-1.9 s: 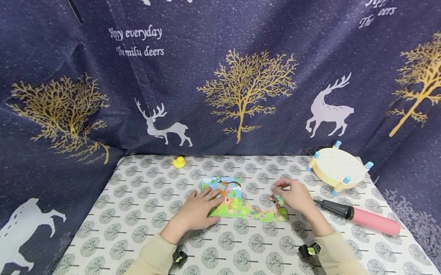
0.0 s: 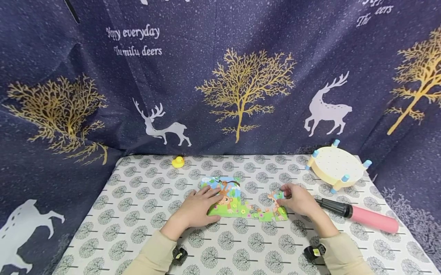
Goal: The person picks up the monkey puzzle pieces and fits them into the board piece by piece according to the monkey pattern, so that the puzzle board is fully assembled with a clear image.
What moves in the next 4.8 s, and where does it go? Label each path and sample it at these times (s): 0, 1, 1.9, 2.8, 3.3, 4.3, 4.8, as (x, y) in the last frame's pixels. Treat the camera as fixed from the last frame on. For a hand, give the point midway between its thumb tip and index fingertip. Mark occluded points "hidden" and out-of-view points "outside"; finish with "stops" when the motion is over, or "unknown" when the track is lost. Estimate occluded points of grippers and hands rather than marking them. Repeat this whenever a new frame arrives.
blue and green puzzle edge piece: (276, 197) (274, 196) (242, 195) (233, 193) stops
right hand: (278, 198) (281, 193) (246, 191) (234, 192) (235, 190) (250, 206) (248, 215)

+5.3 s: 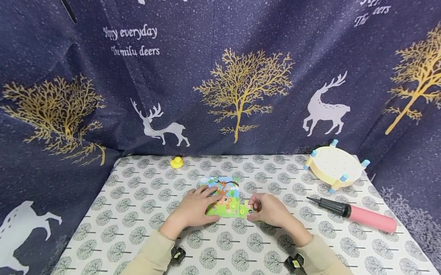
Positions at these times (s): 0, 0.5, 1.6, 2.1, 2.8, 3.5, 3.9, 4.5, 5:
green corner puzzle piece with flowers: (245, 209) (245, 209) (234, 205) (216, 204) (207, 206) stops
right hand: (248, 215) (248, 213) (236, 203) (219, 202) (207, 205) (207, 203) (207, 203) (229, 197) (256, 203)

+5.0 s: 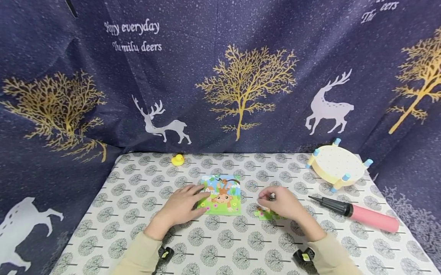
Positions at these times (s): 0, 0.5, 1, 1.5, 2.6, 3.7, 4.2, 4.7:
green puzzle piece with monkey face and pink flower: (264, 215) (264, 214) (264, 214) (264, 214) (230, 203) (219, 203) stops
left hand: (208, 202) (210, 201) (211, 195) (211, 196) (211, 194) (211, 194) (212, 194) (215, 194)
right hand: (258, 201) (268, 215) (269, 215) (268, 214) (234, 202) (222, 203) (225, 204) (226, 204)

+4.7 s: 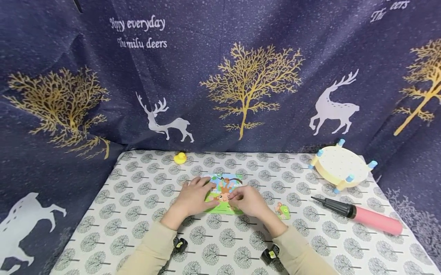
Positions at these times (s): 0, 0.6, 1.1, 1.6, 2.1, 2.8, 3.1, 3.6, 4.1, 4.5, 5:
green corner puzzle piece with monkey ear and arm: (283, 211) (283, 211) (283, 211) (283, 210) (283, 210) (281, 207) (274, 207) (254, 205) (238, 203) (236, 203) (235, 204)
left hand: (217, 193) (219, 192) (222, 193) (226, 194) (227, 195) unknown
right hand: (228, 203) (245, 199) (275, 201) (282, 215) (285, 214) (283, 205) (277, 203) (257, 203) (242, 202) (238, 202) (236, 202)

